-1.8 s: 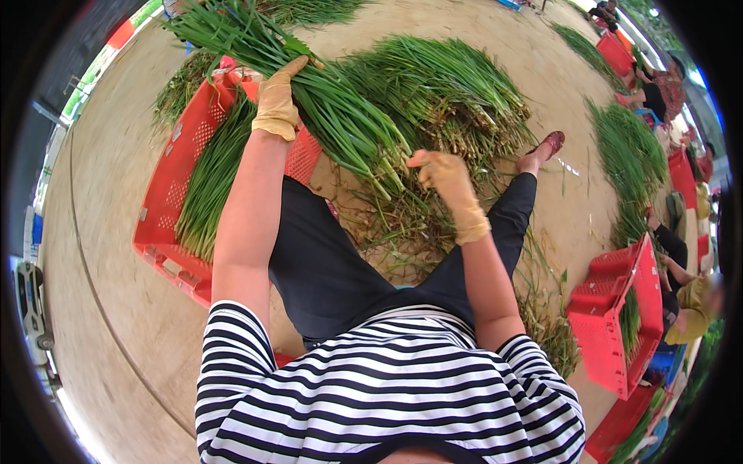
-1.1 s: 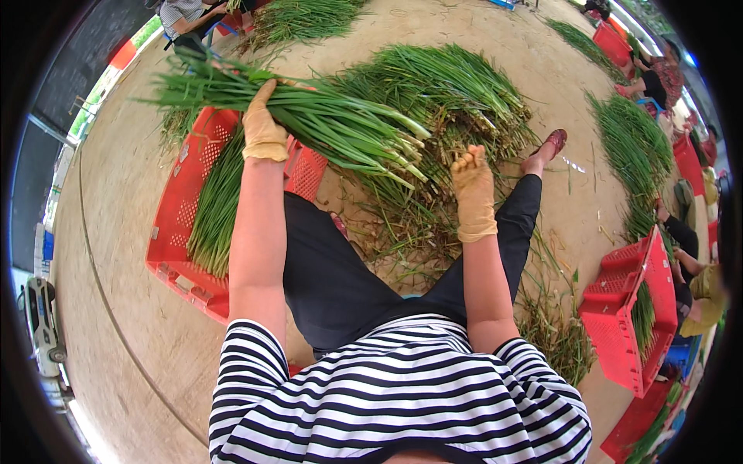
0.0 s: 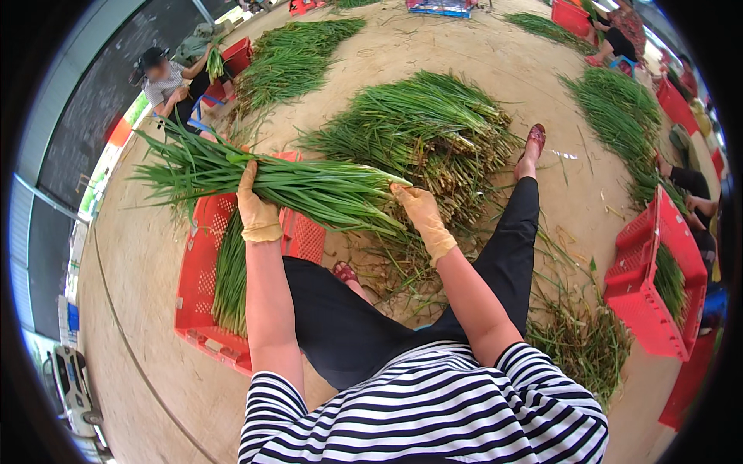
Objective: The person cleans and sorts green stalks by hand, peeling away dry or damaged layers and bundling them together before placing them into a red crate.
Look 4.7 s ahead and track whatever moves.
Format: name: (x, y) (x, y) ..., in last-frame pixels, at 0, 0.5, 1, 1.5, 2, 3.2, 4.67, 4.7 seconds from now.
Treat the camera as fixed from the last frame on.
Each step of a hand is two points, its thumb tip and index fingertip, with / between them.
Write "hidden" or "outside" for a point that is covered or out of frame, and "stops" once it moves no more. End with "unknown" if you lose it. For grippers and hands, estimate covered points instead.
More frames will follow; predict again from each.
bunch of green stalks: (284, 184) (279, 188) (286, 189) (296, 184) (317, 177) (281, 179) (294, 175) (295, 176)
left hand: (250, 163)/(258, 154) (239, 169)/(236, 152) (239, 168)/(241, 155) (272, 163)/(282, 159) (295, 147)/(302, 138) (232, 168)/(242, 162) (267, 155)/(281, 153) (265, 155)/(279, 153)
right hand: (393, 187)/(395, 196) (466, 166)/(456, 173) (422, 188)/(416, 192) (378, 227)/(387, 169) (382, 215)/(359, 190) (439, 196)/(424, 200) (306, 251)/(315, 260) (310, 252)/(317, 261)

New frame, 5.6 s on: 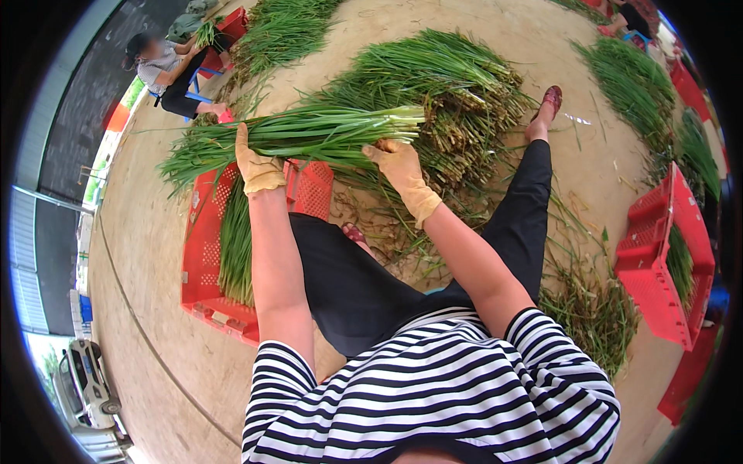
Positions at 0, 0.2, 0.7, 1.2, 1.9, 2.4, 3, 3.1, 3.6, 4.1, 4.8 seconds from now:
bunch of green stalks: (296, 133) (291, 137) (286, 135) (287, 138) (290, 138) (280, 136) (285, 133) (284, 133) (281, 136) (282, 142) (288, 148)
left hand: (241, 126)/(258, 114) (238, 128)/(254, 116) (233, 134)/(248, 123) (233, 132)/(251, 119) (238, 132)/(251, 120) (224, 139)/(236, 126) (231, 135)/(243, 122) (229, 136)/(242, 123) (227, 138)/(239, 128) (228, 135)/(241, 125) (238, 128)/(265, 119)
right hand: (369, 149)/(372, 153) (387, 146)/(383, 154) (386, 176)/(389, 174) (388, 202)/(391, 220) (382, 161)/(380, 161) (425, 185)/(421, 188) (385, 141)/(380, 143) (378, 141)/(374, 145) (382, 148)/(375, 150) (396, 146)/(390, 151) (397, 142)/(401, 142)

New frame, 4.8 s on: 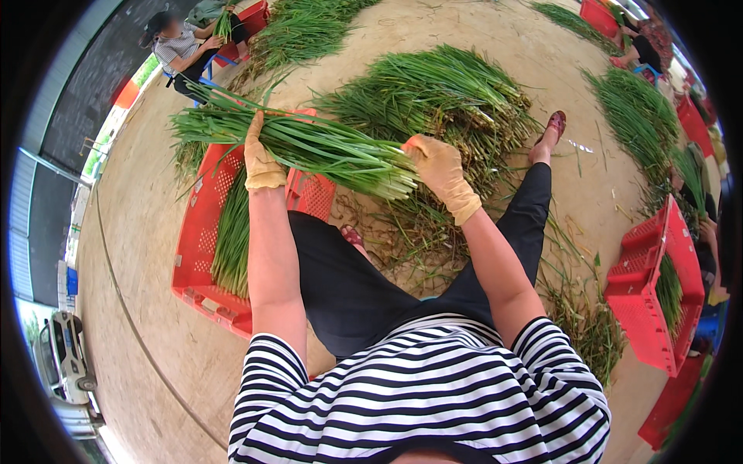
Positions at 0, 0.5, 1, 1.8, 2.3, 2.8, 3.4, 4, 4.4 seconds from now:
bunch of green stalks: (302, 142) (284, 141) (290, 137) (294, 141) (306, 143) (303, 146) (303, 145) (297, 148) (288, 146)
left hand: (256, 115)/(283, 110) (235, 130)/(247, 122) (246, 121)/(261, 112) (252, 118)/(270, 111) (265, 116)/(284, 110) (259, 119)/(283, 113) (258, 117)/(274, 114) (247, 124)/(257, 120) (226, 133)/(234, 129)
right hand: (408, 148)/(412, 149) (422, 184)/(425, 181) (366, 164)/(365, 161) (366, 221)/(372, 224) (385, 157)/(385, 151) (419, 172)/(417, 179) (387, 174)/(392, 164) (434, 197)/(435, 200) (424, 189)/(429, 168)

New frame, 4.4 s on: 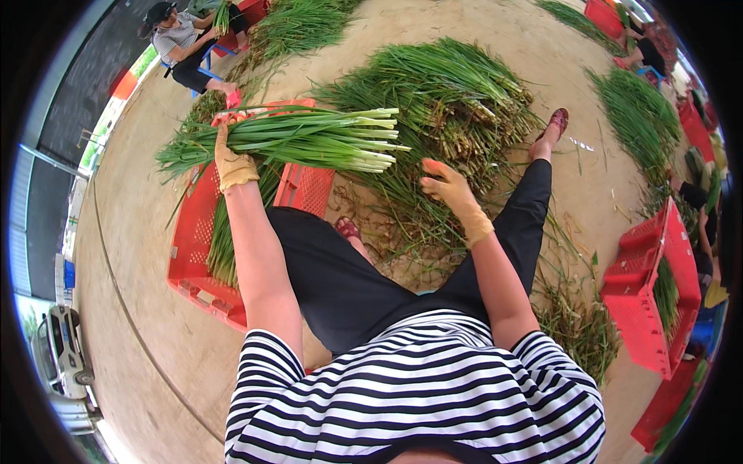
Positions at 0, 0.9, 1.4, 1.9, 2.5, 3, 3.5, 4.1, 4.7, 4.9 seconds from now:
bunch of green stalks: (284, 136) (288, 134) (287, 136) (287, 135) (291, 137) (288, 140) (301, 141) (307, 136) (296, 134) (300, 137)
right hand: (423, 182)/(428, 160) (399, 144)/(393, 137) (396, 144)/(391, 138) (408, 144)/(402, 137) (404, 145)/(404, 137) (469, 143)/(454, 144) (434, 154)/(438, 145) (440, 161)/(440, 158) (440, 165)/(449, 140) (422, 148)/(415, 134)

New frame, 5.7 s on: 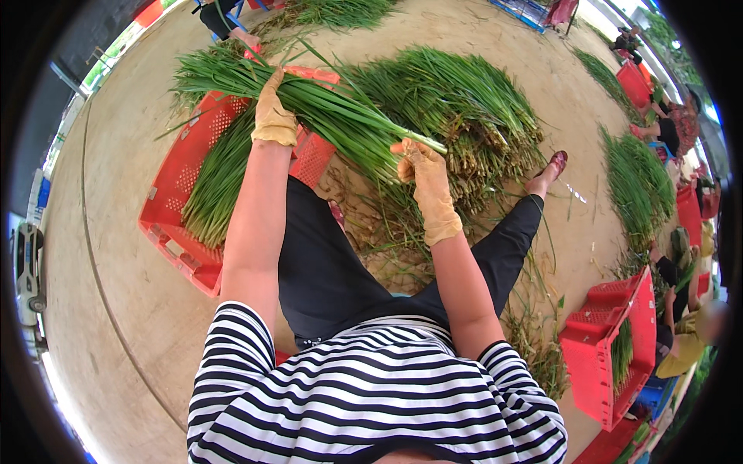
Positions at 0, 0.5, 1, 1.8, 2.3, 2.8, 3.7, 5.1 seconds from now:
bunch of green stalks: (316, 109) (320, 110) (368, 125) (459, 166) (434, 184) (432, 171) (418, 169) (435, 169)
left hand: (281, 69)/(305, 70) (299, 70)/(312, 75) (369, 85)/(376, 89) (386, 191)/(366, 156) (429, 250)/(432, 246) (428, 244)/(434, 240) (423, 230)/(428, 232) (402, 241)/(391, 199)
right hand: (410, 144)/(399, 151) (405, 157)/(410, 150) (434, 188)/(424, 158) (462, 185)/(447, 177) (443, 201)/(436, 194) (477, 171)/(482, 168) (584, 195)/(579, 187) (408, 210)/(411, 193)

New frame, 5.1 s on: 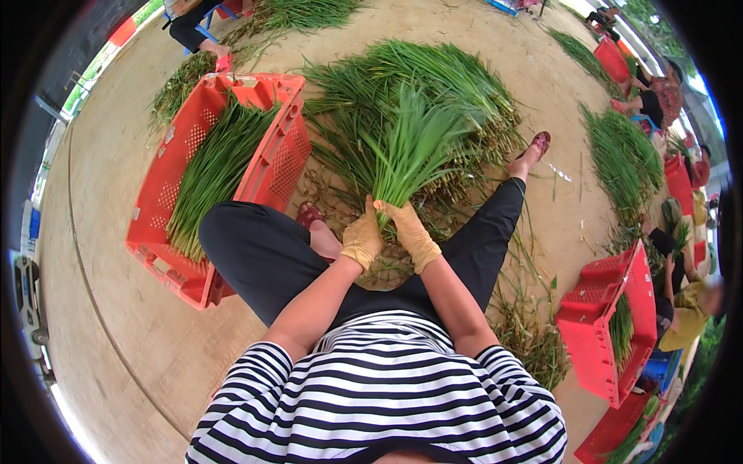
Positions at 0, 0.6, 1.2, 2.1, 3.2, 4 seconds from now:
bunch of green stalks: (406, 160) (403, 179) (428, 164) (433, 165) (409, 154) (390, 154)
left hand: (381, 236)/(366, 195) (404, 239)/(402, 230) (409, 245)/(410, 235) (408, 244)/(408, 229) (409, 199)/(390, 163) (403, 200)/(386, 172)
right hand: (381, 205)/(384, 187) (405, 211)/(398, 193) (419, 213)/(408, 195) (468, 104)/(469, 100) (407, 174)/(400, 164) (376, 202)/(376, 193)

